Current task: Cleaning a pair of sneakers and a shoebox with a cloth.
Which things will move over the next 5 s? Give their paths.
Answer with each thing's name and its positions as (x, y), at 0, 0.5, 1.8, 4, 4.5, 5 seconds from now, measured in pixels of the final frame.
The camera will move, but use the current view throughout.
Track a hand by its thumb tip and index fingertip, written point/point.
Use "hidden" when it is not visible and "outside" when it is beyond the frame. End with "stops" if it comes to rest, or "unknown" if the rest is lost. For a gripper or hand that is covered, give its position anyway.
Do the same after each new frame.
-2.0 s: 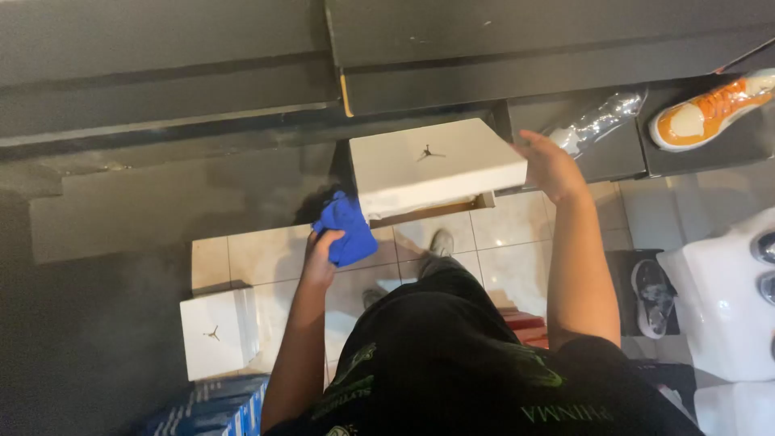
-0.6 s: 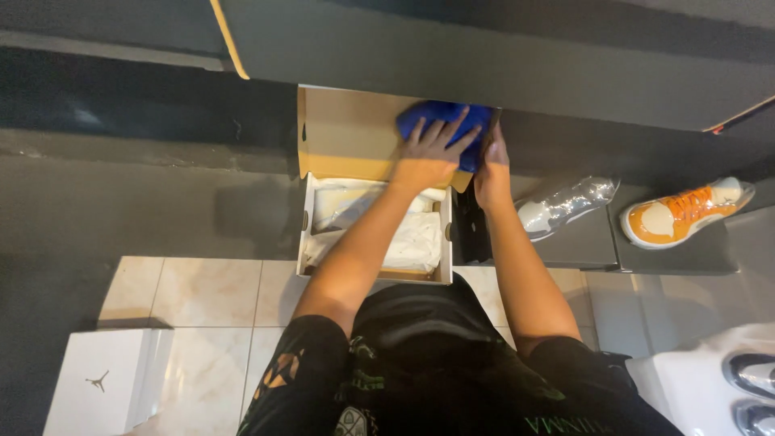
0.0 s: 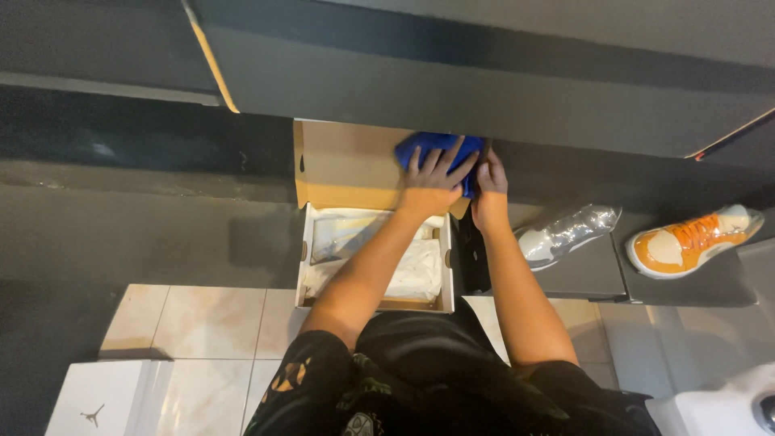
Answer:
blue cloth: (441, 159) (383, 145) (367, 165) (401, 188) (433, 188) (361, 190)
white Jordan shoebox with hinged lid: (379, 212) (380, 210) (389, 217) (377, 231) (376, 236) (400, 224)
left hand: (456, 179)/(479, 154) (417, 158)/(411, 128) (397, 186)/(386, 153) (413, 215)/(424, 187) (445, 205)/(467, 187) (362, 189)/(369, 183)
right hand: (482, 161)/(485, 143) (489, 162)/(489, 144) (497, 166)/(492, 148) (481, 174)/(476, 163) (476, 177)/(472, 163) (487, 182)/(497, 180)

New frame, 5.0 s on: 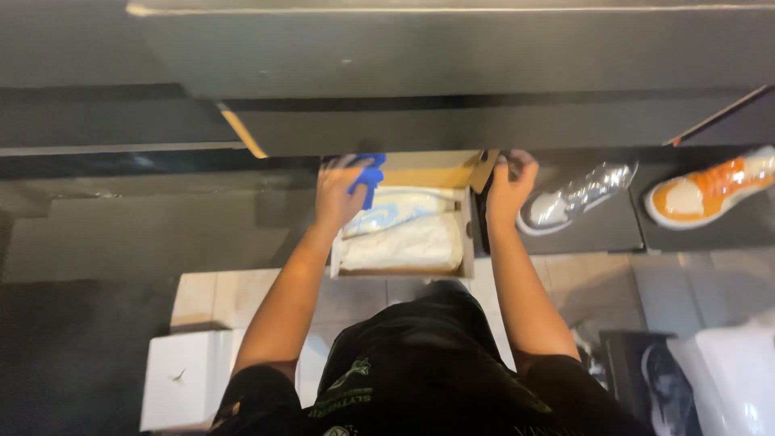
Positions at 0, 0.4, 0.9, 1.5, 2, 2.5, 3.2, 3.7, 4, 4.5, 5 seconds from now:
blue cloth: (367, 178) (336, 188) (341, 190) (342, 200) (344, 204) (351, 277) (364, 304) (406, 266) (454, 270) (496, 243) (455, 243)
white Jordan shoebox with hinged lid: (406, 210) outside stops
white and light blue plastic-wrapped sneaker: (394, 213) (395, 200) (396, 204) (388, 210) (426, 216) (470, 279) (448, 236) (430, 239) (430, 239) (413, 241) (419, 236)
left hand: (368, 177)/(373, 170) (340, 188)/(313, 149) (341, 191)/(336, 170) (343, 194)/(337, 163) (341, 203)/(338, 170) (355, 276)/(356, 240) (366, 304)/(367, 269) (409, 269)/(400, 241) (428, 277)/(443, 261) (428, 237)/(384, 230) (428, 233)/(391, 224)
right hand: (499, 155)/(510, 153) (434, 193)/(432, 181) (425, 202)/(431, 186) (409, 214)/(412, 190) (463, 221)/(465, 201) (519, 279)/(495, 263) (478, 235)/(478, 237) (456, 267)/(459, 242) (463, 270)/(469, 255) (508, 257)/(511, 240) (458, 255)/(461, 225)

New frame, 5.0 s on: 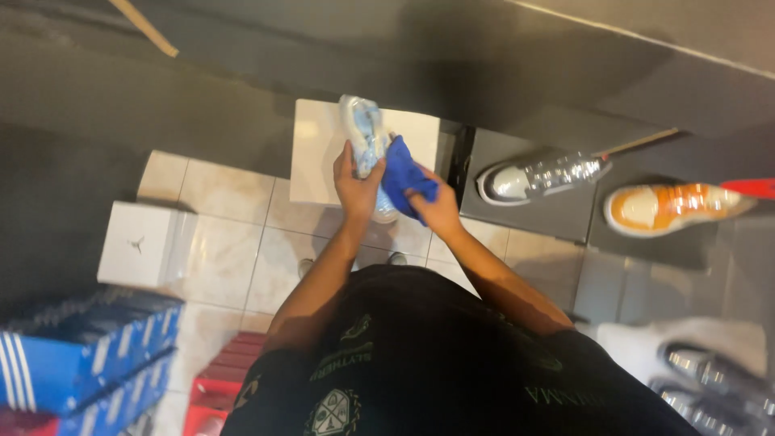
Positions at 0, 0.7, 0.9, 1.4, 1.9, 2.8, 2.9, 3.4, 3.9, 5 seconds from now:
blue cloth: (406, 179) (358, 150) (290, 187) (256, 167) (259, 231) (279, 174) (273, 204) (331, 147) (263, 146) (276, 174)
white and light blue plastic-wrapped sneaker: (369, 154) (287, 196) (255, 193) (232, 209) (190, 193) (228, 182) (212, 168) (222, 142) (235, 146) (235, 158)
left hand: (381, 162)/(347, 143) (281, 201)/(247, 170) (235, 202)/(243, 173) (221, 205)/(228, 173) (175, 196)/(201, 182) (202, 179)/(205, 148) (199, 179)/(198, 145) (231, 171)/(185, 136) (238, 171)/(211, 143) (217, 189)/(221, 159)
right hand: (405, 191)/(416, 162) (362, 177)/(368, 136) (301, 218)/(287, 180) (274, 208)/(254, 166) (289, 271)/(254, 237) (289, 206)/(267, 177) (288, 245)/(264, 212) (309, 164)/(312, 128) (278, 204)/(257, 150) (290, 230)/(266, 168)

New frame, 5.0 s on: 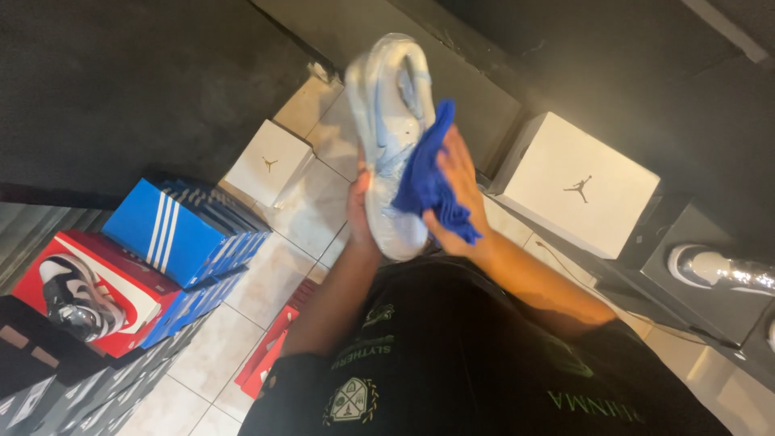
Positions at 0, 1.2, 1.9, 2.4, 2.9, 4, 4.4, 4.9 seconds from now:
blue cloth: (432, 173) (412, 212) (438, 165) (414, 165) (443, 111) (423, 172) (426, 186) (429, 176)
white and light blue plastic-wrapped sneaker: (392, 145) (369, 129) (386, 138) (397, 134) (421, 165) (405, 145) stops
left hand: (354, 165)/(366, 140) (349, 159)/(351, 130) (361, 163)/(357, 129) (384, 175)/(359, 134) (409, 193)/(391, 150) (394, 185)/(376, 140) (394, 182)/(379, 141) (390, 179)/(373, 137)
right hand: (420, 227)/(428, 166) (421, 268)/(395, 218) (412, 190)/(432, 123) (393, 208)/(394, 159) (436, 176)/(435, 97) (408, 205)/(411, 161) (415, 232)/(413, 172) (413, 217)/(421, 167)

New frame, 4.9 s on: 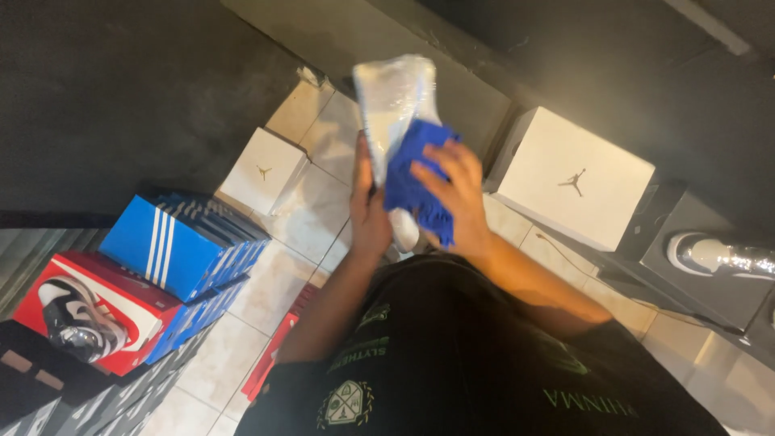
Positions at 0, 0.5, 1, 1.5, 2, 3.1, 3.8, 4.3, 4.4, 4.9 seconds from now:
blue cloth: (420, 176) (422, 187) (413, 161) (460, 176) (469, 180) (424, 184) (419, 128) (401, 189) (401, 205) (415, 168)
white and light blue plastic-wrapped sneaker: (398, 143) (389, 147) (389, 159) (410, 165) (413, 178) (384, 181) (391, 177) (368, 144) (368, 145) (380, 159)
left hand: (383, 181)/(363, 140) (369, 172)/(354, 136) (374, 171)/(393, 145) (387, 183)/(385, 149) (386, 192)/(380, 173) (389, 195)/(405, 186) (376, 174)/(391, 164) (363, 154)/(376, 142) (356, 150)/(369, 137) (347, 155)/(358, 141)
right hand: (407, 218)/(412, 167) (416, 217)/(428, 167) (404, 203)/(411, 158) (435, 208)/(474, 146) (455, 188)/(476, 147) (413, 212)/(419, 164) (409, 172)/(420, 114) (390, 244)/(385, 175) (397, 253)/(386, 190) (424, 216)/(405, 158)

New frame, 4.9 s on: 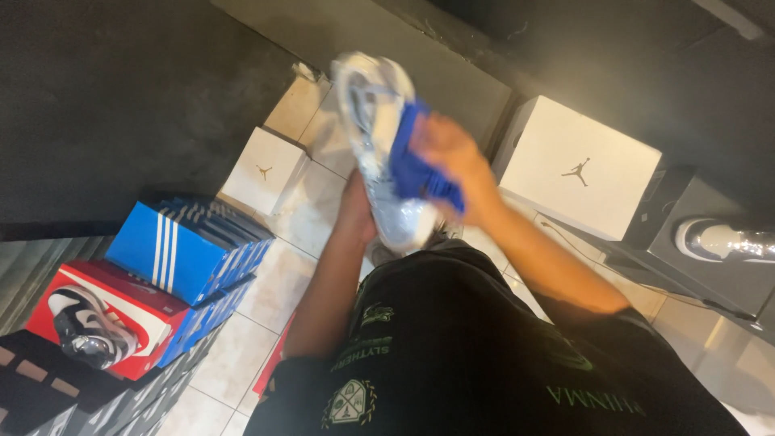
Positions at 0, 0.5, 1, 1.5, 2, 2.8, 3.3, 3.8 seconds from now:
blue cloth: (419, 160) (420, 152) (408, 180) (418, 197) (438, 174) (444, 173) (471, 189) (430, 172)
white and light blue plastic-wrapped sneaker: (383, 151) (382, 150) (351, 124) (349, 125) (350, 125) (396, 160) (424, 159) (403, 134)
left hand: (349, 148)/(360, 133) (344, 147)/(352, 130) (366, 152)/(346, 132) (339, 148)/(334, 130) (338, 153)/(346, 127) (380, 167)/(396, 152) (394, 175)/(404, 153) (395, 169)/(359, 124)
right hand: (429, 209)/(408, 150) (411, 202)/(407, 142) (388, 224)/(396, 167) (405, 231)/(405, 185) (417, 217)/(422, 171) (439, 208)/(443, 163) (454, 177)/(463, 152) (412, 222)/(418, 164)

